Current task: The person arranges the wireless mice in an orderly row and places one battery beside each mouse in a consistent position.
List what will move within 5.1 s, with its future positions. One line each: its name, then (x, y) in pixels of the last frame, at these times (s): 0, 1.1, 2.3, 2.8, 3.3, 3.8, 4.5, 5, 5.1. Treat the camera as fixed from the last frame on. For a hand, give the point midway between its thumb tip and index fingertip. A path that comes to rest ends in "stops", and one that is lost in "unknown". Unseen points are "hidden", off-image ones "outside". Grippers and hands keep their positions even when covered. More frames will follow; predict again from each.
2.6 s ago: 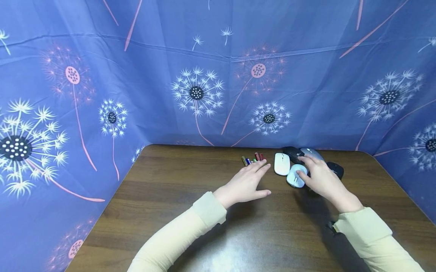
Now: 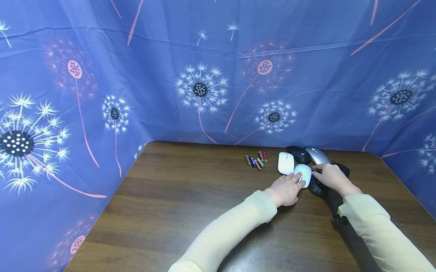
light blue mouse: (302, 176) (302, 177) (295, 189) (287, 192) (282, 195) (281, 194) (275, 188) (266, 183) (262, 181)
left hand: (308, 192) (313, 183) (305, 192) (297, 198) (292, 196) (293, 201) (284, 189) (268, 184) (265, 182)

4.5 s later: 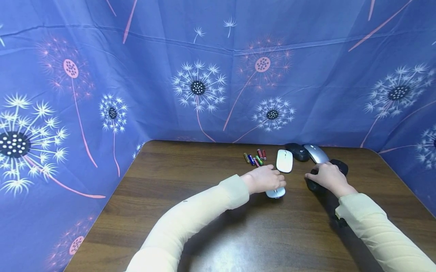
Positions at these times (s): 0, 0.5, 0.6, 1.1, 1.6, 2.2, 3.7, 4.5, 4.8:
light blue mouse: (274, 186) (265, 181) (261, 179) (244, 173) (228, 170) (214, 176) (208, 178) stops
left hand: (282, 187) (267, 181) (263, 180) (245, 176) (230, 172) (220, 178) (214, 175) stops

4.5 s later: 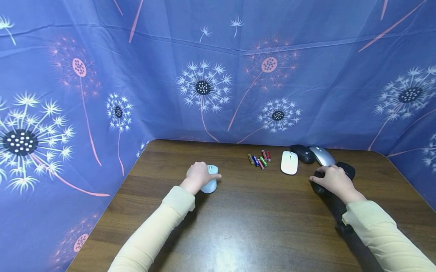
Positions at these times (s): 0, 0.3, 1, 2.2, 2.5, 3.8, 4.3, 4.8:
black mouse with logo: (322, 183) (322, 183) (321, 183) (322, 183) (322, 183) (307, 174) (289, 173) (272, 175)
right hand: (321, 176) (321, 176) (320, 176) (322, 179) (322, 179) (306, 170) (288, 168) (271, 170)

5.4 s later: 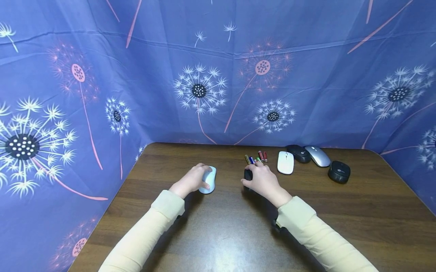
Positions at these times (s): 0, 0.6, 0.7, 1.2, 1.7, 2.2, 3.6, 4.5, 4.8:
right hand: (248, 175) (243, 179) (243, 180) (244, 180) (243, 181) (243, 180) (284, 160) (319, 152) (326, 153)

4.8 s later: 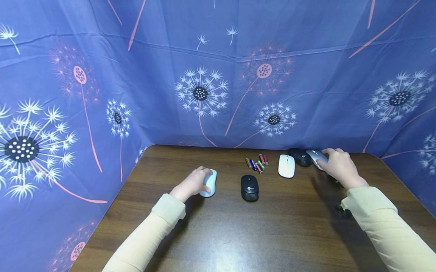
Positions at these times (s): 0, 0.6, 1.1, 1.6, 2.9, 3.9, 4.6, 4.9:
black mouse with logo: (340, 176) (340, 176) (340, 175) (340, 175) (340, 174) (341, 165) (329, 160) (327, 158)
right hand: (328, 156) (338, 162) (339, 169) (340, 170) (341, 170) (340, 162) (330, 158) (327, 157)

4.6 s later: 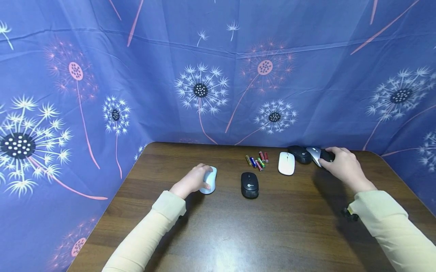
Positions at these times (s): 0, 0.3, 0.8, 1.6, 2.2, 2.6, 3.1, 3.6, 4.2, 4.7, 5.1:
black mouse with logo: (329, 157) (327, 156) (322, 159) (310, 169) (303, 175) (300, 179) (297, 185) (294, 186) (290, 185) stops
right hand: (329, 155) (327, 155) (323, 158) (311, 167) (304, 174) (301, 178) (298, 183) (296, 185) (291, 185) stops

